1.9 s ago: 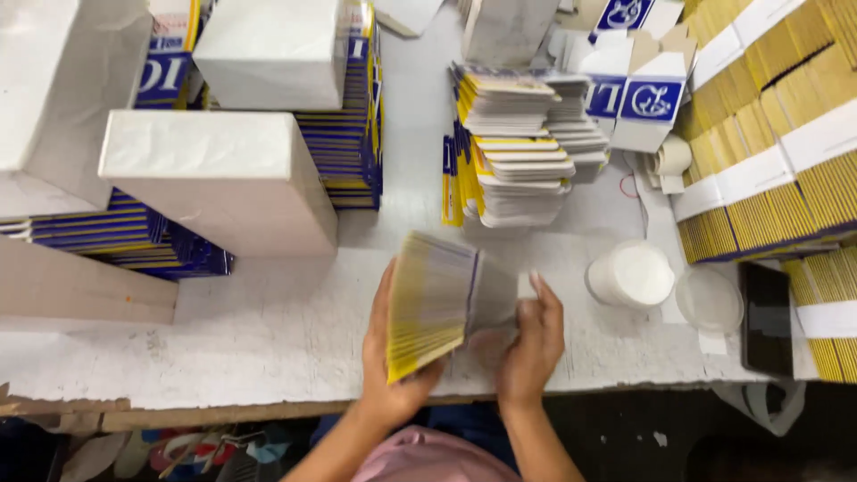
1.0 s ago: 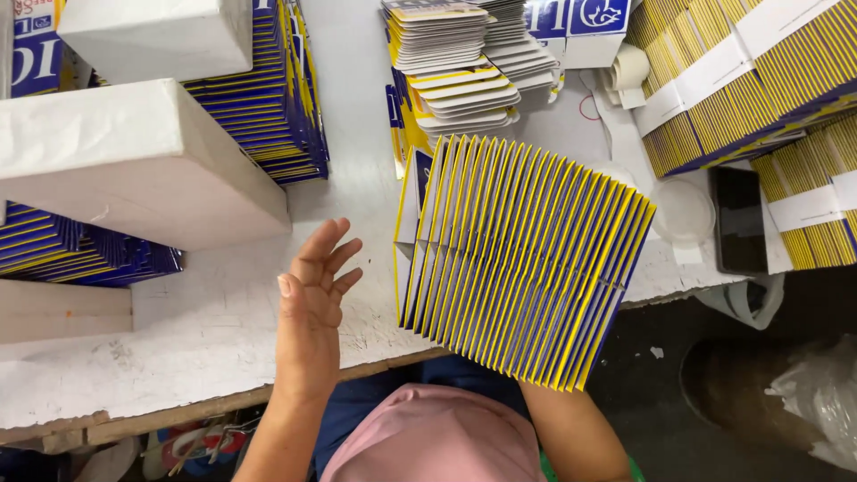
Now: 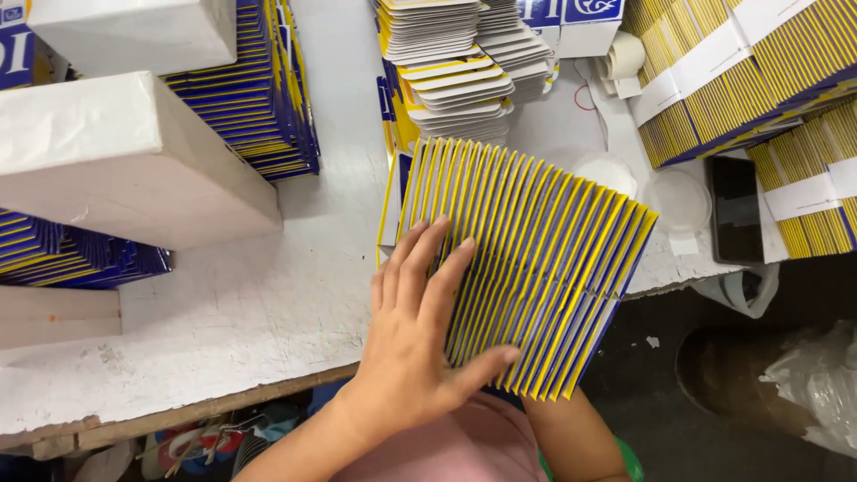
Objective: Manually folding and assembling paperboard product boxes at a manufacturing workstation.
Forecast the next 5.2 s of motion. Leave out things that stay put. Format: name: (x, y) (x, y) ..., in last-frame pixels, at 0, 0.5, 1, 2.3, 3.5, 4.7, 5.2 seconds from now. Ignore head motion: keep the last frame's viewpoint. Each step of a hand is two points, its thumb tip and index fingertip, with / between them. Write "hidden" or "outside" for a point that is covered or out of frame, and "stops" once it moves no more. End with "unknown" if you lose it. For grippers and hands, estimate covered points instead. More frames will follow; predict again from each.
stack of folded blue and yellow cartons: (520, 265) (526, 273) (530, 275) (404, 275) (380, 336) (383, 336) (373, 324)
left hand: (512, 358)/(462, 244) (499, 335)/(511, 302) (541, 415)/(541, 400) (369, 327)/(349, 239) (389, 355)/(322, 280) (379, 348)/(321, 286) (342, 396)/(301, 296)
right hand: (580, 337)/(593, 319) (579, 350)/(595, 335) (586, 350)/(604, 337) (491, 316)/(493, 278) (430, 322)/(472, 246) (422, 344)/(424, 242) (443, 335)/(444, 224)

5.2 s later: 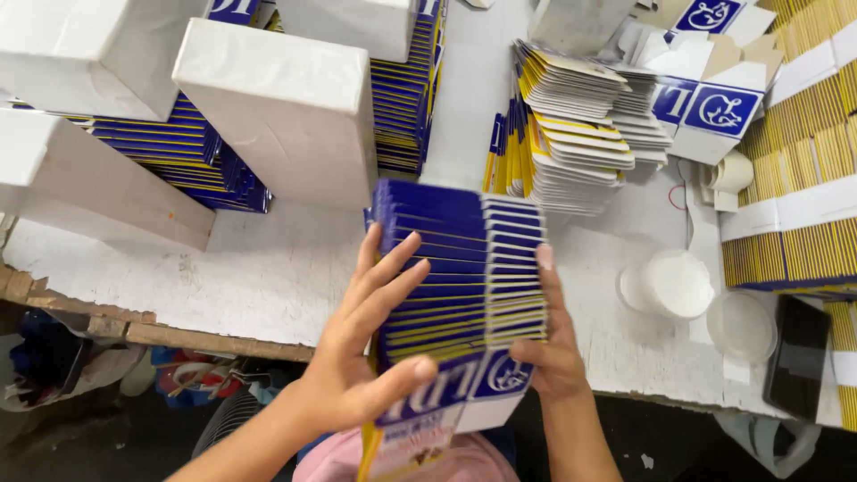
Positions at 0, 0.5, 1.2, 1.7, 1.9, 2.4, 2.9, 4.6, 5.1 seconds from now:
stack of folded blue and yellow cartons: (458, 315) (671, 156) outside outside outside (365, 12) (371, 59) (371, 36) (371, 36)
white paper-wrapped block: (348, 23) (348, 23) outside outside outside outside outside outside outside
flat LDI carton: hidden hidden hidden hidden hidden hidden hidden (616, 23) (611, 213)
left hand: (431, 365)/(425, 266) outside outside unknown
right hand: (508, 348)/(531, 250) (692, 296)/(736, 181) (777, 48)/outside outside outside outside outside (581, 73)/(591, 20) (612, 322)/(629, 296)

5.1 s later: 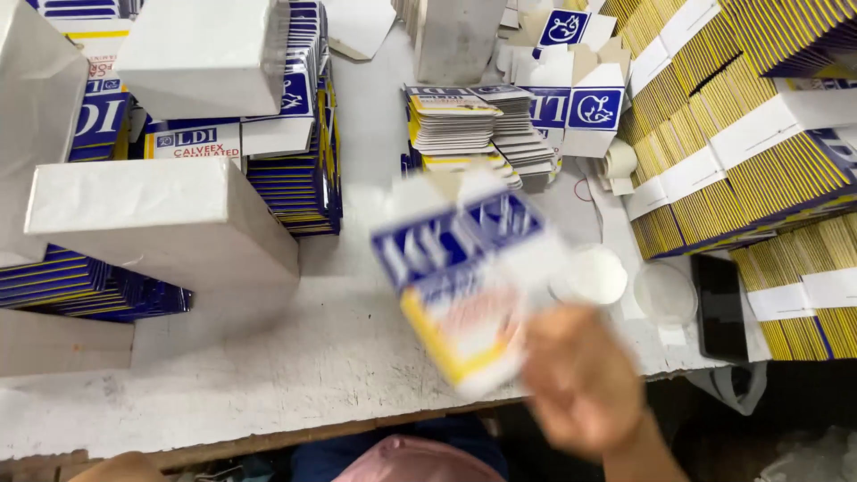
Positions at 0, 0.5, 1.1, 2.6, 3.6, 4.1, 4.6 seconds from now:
flat LDI carton: (469, 274) (418, 344) (429, 298) stops
flat LDI carton: hidden hidden (474, 79) (485, 92) (519, 232) (450, 395) (425, 366)
right hand: (515, 352)/(518, 331) (457, 317)/(487, 271) (596, 71)/(606, 48) (530, 79)/(580, 55) (576, 202)/(606, 153) (524, 369)/(545, 287) (477, 337)/(508, 263)

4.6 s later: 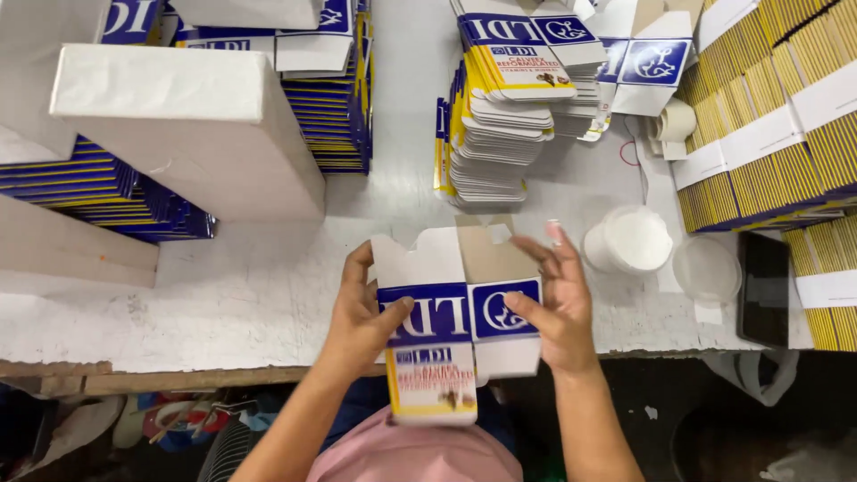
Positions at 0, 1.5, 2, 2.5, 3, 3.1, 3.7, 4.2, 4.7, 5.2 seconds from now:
flat LDI carton: (493, 228) (493, 228) (493, 228) (493, 228) (493, 228) (493, 228) (493, 228) (452, 276) (422, 330) (423, 341)
flat LDI carton: (453, 321) (451, 328) (442, 331) (443, 328) (452, 337) (454, 347) (420, 349) (408, 349) (375, 275) (375, 275)
left hand: (412, 299)/(398, 253) (445, 336)/(405, 276) (446, 338)/(402, 280) (446, 339)/(401, 282) (438, 331)/(409, 301) (431, 324)/(419, 304) (402, 321)/(381, 294) (416, 356)/(441, 321) (359, 299)/(393, 250) (370, 288)/(395, 292)
right hand: (508, 297)/(545, 226) (529, 293)/(520, 269) (473, 305)/(449, 277) (524, 291)/(504, 259) (529, 306)/(547, 263) (535, 303)/(554, 267) (477, 286)/(493, 252) (535, 301)/(611, 264) (493, 307)/(542, 248) (489, 323)/(486, 258)

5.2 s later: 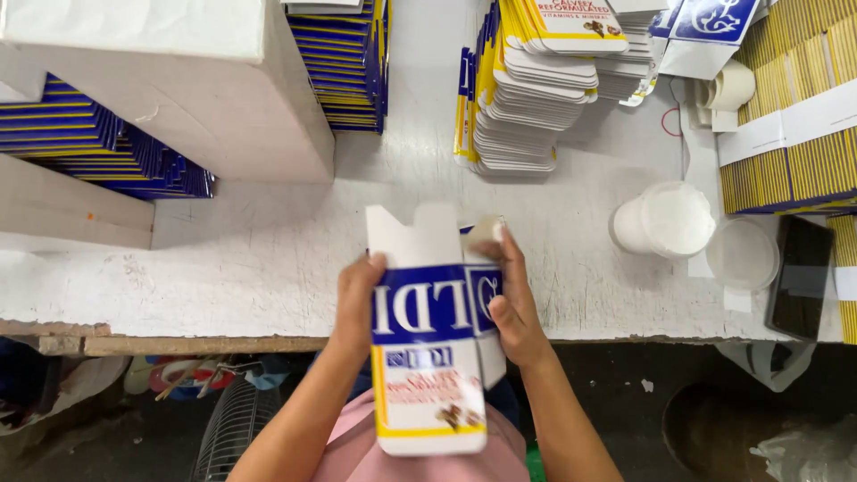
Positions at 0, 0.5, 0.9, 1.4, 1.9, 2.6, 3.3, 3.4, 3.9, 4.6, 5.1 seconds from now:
flat LDI carton: (431, 321) (438, 303) (441, 299) (432, 296) (440, 310) (422, 301) (429, 303) (430, 307) (430, 307) hidden hidden
flat LDI carton: hidden hidden hidden hidden hidden (580, 8) (567, 47) (540, 122) (537, 74) (419, 299) (429, 314)
left hand: (374, 260)/(401, 265) (443, 309)/(402, 248) (450, 315)/(398, 249) (447, 311)/(390, 253) (429, 298)/(394, 264) (409, 248)/(400, 224) (440, 272)/(448, 240) (431, 261)/(442, 230) (426, 265)/(439, 236) (382, 278)/(393, 232) (368, 250)/(394, 223)
right hand: (502, 303)/(501, 232) (495, 279)/(540, 222) (517, 282)/(530, 236) (463, 278)/(446, 243) (510, 259)/(539, 216) (468, 247)/(461, 204) (581, 122)/(585, 76) (567, 200)/(563, 182) (549, 152)/(574, 75) (476, 295)/(523, 208) (487, 275)/(516, 215)

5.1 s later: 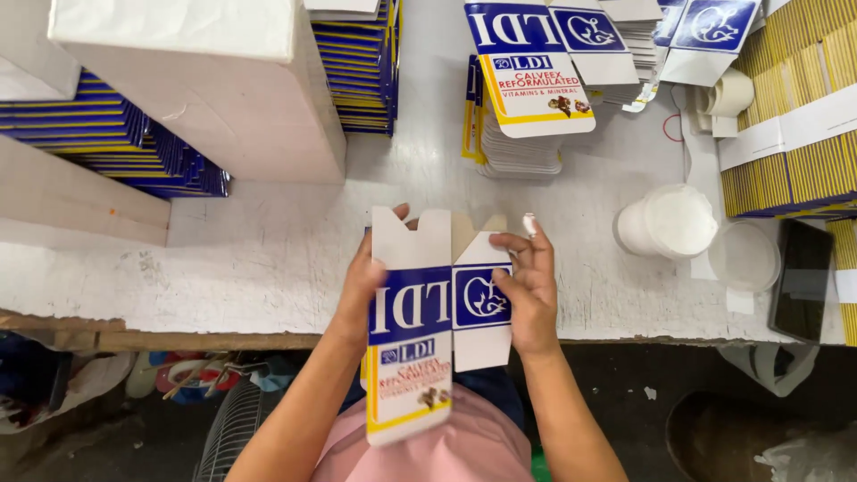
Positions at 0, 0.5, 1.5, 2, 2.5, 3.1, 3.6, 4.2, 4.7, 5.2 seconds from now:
flat LDI carton: (435, 315) (420, 302) (436, 288) (425, 294) (439, 315) (417, 320) (364, 382) (364, 382) hidden hidden
flat LDI carton: (546, 56) (546, 56) (546, 56) (546, 56) (546, 56) (546, 56) (428, 267) (433, 328) (431, 300) (443, 298)
left hand: (375, 250)/(401, 223) (382, 239)/(401, 226) (438, 301)/(396, 243) (438, 300)/(391, 245) (425, 275)/(423, 263) (452, 300)/(456, 268) (399, 256)/(412, 249) (388, 265)/(400, 243) (387, 274)/(368, 245) (441, 306)/(392, 239)
right hand: (493, 276)/(522, 217) (493, 300)/(515, 218) (512, 263)/(507, 229) (426, 271)/(419, 235) (533, 259)/(556, 219) (485, 234)/(525, 189) (498, 344)/(474, 306) (481, 282)/(491, 227) (470, 282)/(502, 221) (543, 263)/(589, 216)

